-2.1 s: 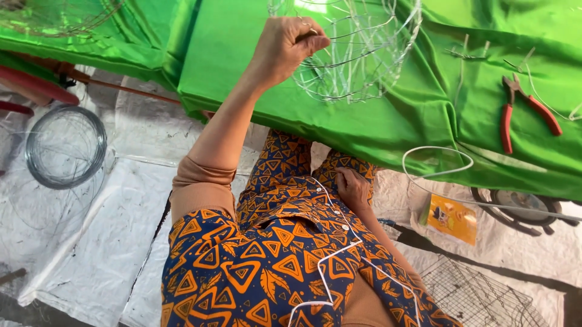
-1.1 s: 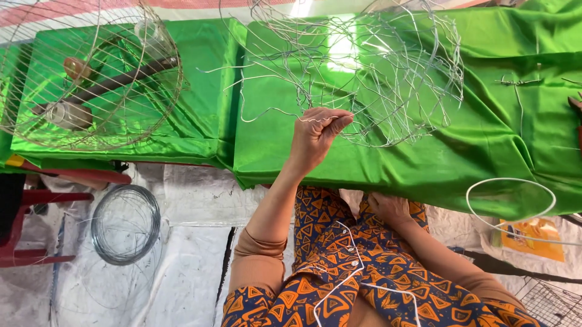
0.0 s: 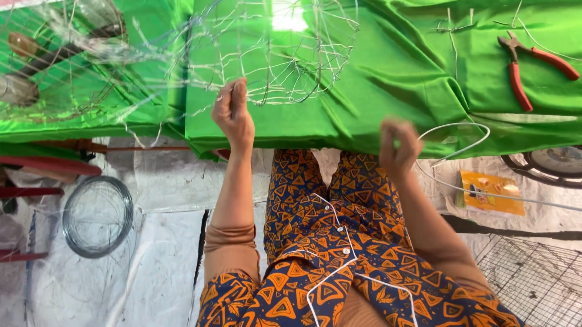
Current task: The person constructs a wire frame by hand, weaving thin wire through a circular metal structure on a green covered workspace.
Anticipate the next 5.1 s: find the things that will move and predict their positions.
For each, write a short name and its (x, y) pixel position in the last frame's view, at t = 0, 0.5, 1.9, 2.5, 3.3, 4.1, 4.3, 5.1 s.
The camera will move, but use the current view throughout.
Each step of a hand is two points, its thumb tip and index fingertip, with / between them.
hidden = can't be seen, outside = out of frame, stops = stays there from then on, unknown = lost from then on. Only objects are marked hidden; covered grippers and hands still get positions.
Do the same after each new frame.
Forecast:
silver woven wire frame: (277, 45) (275, 27) (332, 40) (314, 61) (326, 71) (331, 64) stops
left hand: (241, 86)/(242, 80) (245, 91)/(247, 88) (277, 25)/(280, 40) (318, 45)/(307, 56) (337, 67)/(328, 70) (333, 71)/(327, 73) (336, 70)/(330, 71) (343, 70)/(329, 66)
right hand: (390, 127)/(384, 127) outside (404, 19)/(408, 10) (321, 59)/(318, 49) (342, 86)/(337, 77) (349, 90)/(343, 86) (358, 73)/(350, 68) (334, 50)/(331, 49)

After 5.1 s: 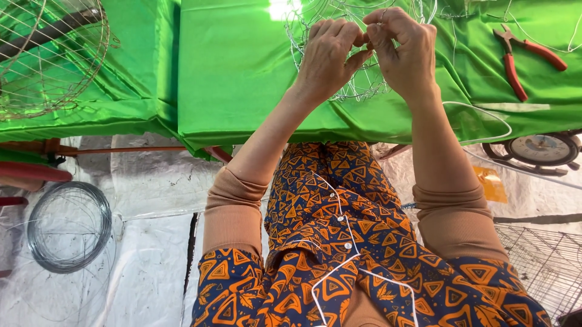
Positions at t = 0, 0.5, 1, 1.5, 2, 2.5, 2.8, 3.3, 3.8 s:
left hand: (371, 50)/(357, 44) (356, 43)/(361, 43) (380, 49)/(361, 46) (359, 49)/(354, 36) (350, 48)/(337, 61) (352, 50)/(345, 51) (354, 49)/(349, 48) (355, 50)/(351, 48) (364, 51)/(356, 50)
right hand: (370, 23)/(366, 24) (371, 16)/(378, 39) (366, 28)/(380, 30) (433, 23)/(431, 19) (418, 31)/(413, 24) (411, 33)/(410, 21) (408, 32)/(405, 20) (402, 36)/(395, 28) (386, 39)/(385, 7)

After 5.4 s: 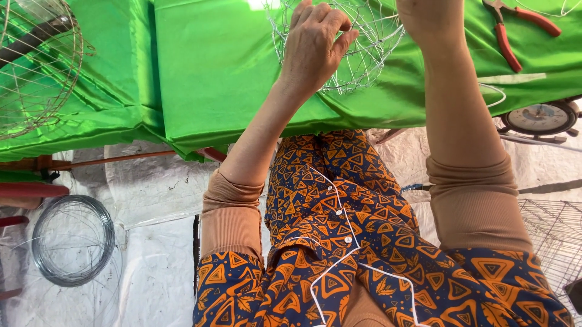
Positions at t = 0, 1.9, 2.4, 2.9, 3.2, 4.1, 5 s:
silver woven wire frame: (341, 36) (343, 33) (342, 32) (342, 30) (348, 14) outside outside
left hand: (356, 35)/(346, 31) (352, 32)/(349, 21) (352, 33)/(350, 21) (352, 34)/(347, 23) (355, 38)/(344, 29) (366, 51)/(349, 46) (364, 58)/(352, 42)

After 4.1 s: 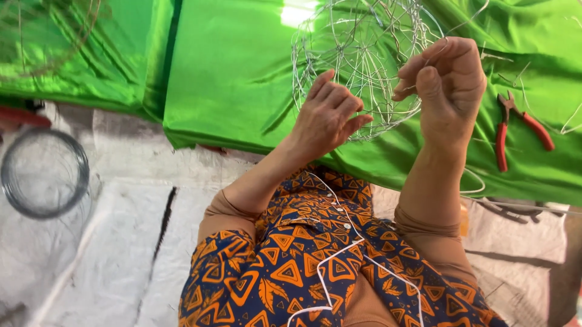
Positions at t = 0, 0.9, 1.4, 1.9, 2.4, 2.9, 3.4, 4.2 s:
silver woven wire frame: (366, 65) (354, 63) (383, 62) (373, 69) (357, 67) (357, 71) (360, 66) (360, 67)
left hand: (372, 120)/(357, 109) (367, 129)/(361, 111) (382, 127)/(357, 119) (361, 119)/(371, 104) (362, 111)/(365, 103) (369, 120)/(370, 100) (367, 110)/(373, 93) (372, 90)/(385, 67)
right hand: (421, 66)/(426, 59) (425, 75)/(429, 69) (435, 97)/(442, 86) (435, 82)/(439, 71) (430, 72)/(442, 62) (430, 67)/(441, 59) (418, 68)/(432, 56) (427, 55)/(433, 48)

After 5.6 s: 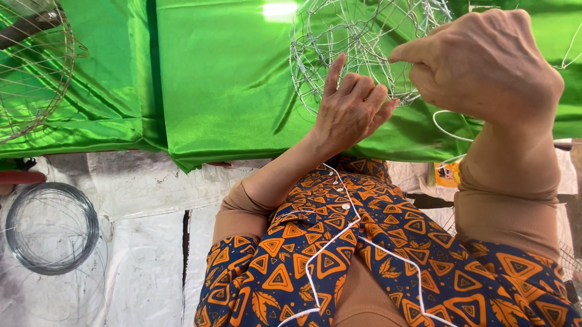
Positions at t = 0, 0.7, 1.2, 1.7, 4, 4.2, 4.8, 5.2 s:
silver woven wire frame: (366, 47) (361, 67) (356, 60) (351, 58) (359, 18) (345, 37) (358, 30) (363, 27)
left hand: (397, 99)/(377, 97) (376, 89)/(381, 79) (381, 91)/(386, 74) (322, 88)/(284, 57) (377, 97)/(367, 80) (344, 95)/(335, 77) (412, 69)/(396, 34) (362, 33)/(369, 30)
right hand: (424, 56)/(396, 54) (439, 53)/(436, 44) (421, 35)/(398, 30) (422, 31)/(427, 23) outside outside (492, 58)/outside (444, 113)/(451, 73)

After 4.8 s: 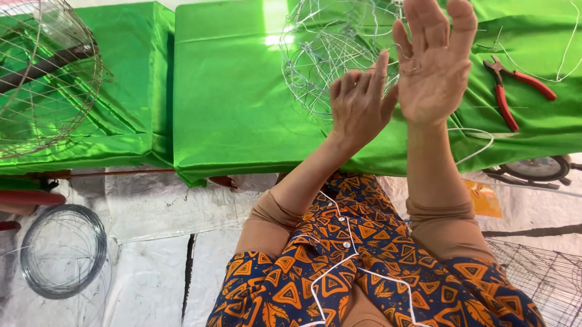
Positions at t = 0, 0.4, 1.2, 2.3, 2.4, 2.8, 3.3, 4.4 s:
silver woven wire frame: (350, 55) (354, 52) (332, 64) (320, 68) (321, 67) (319, 67) (317, 65) (307, 74)
left hand: (402, 86)/(383, 56) (353, 57)/(360, 54) (296, 55)/(306, 64) (256, 64)/(258, 30) (250, 70)/(263, 49) (253, 69)/(263, 50) (261, 51)/(274, 61) (281, 52)/(268, 72)
right hand: (464, 64)/(454, 3) (430, 118)/(433, 83) (378, 131)/(377, 128) (320, 78)/(313, 71) (319, 77)/(313, 70) (320, 76)/(311, 71) (314, 84)/(310, 78) (309, 2)/(341, 30)

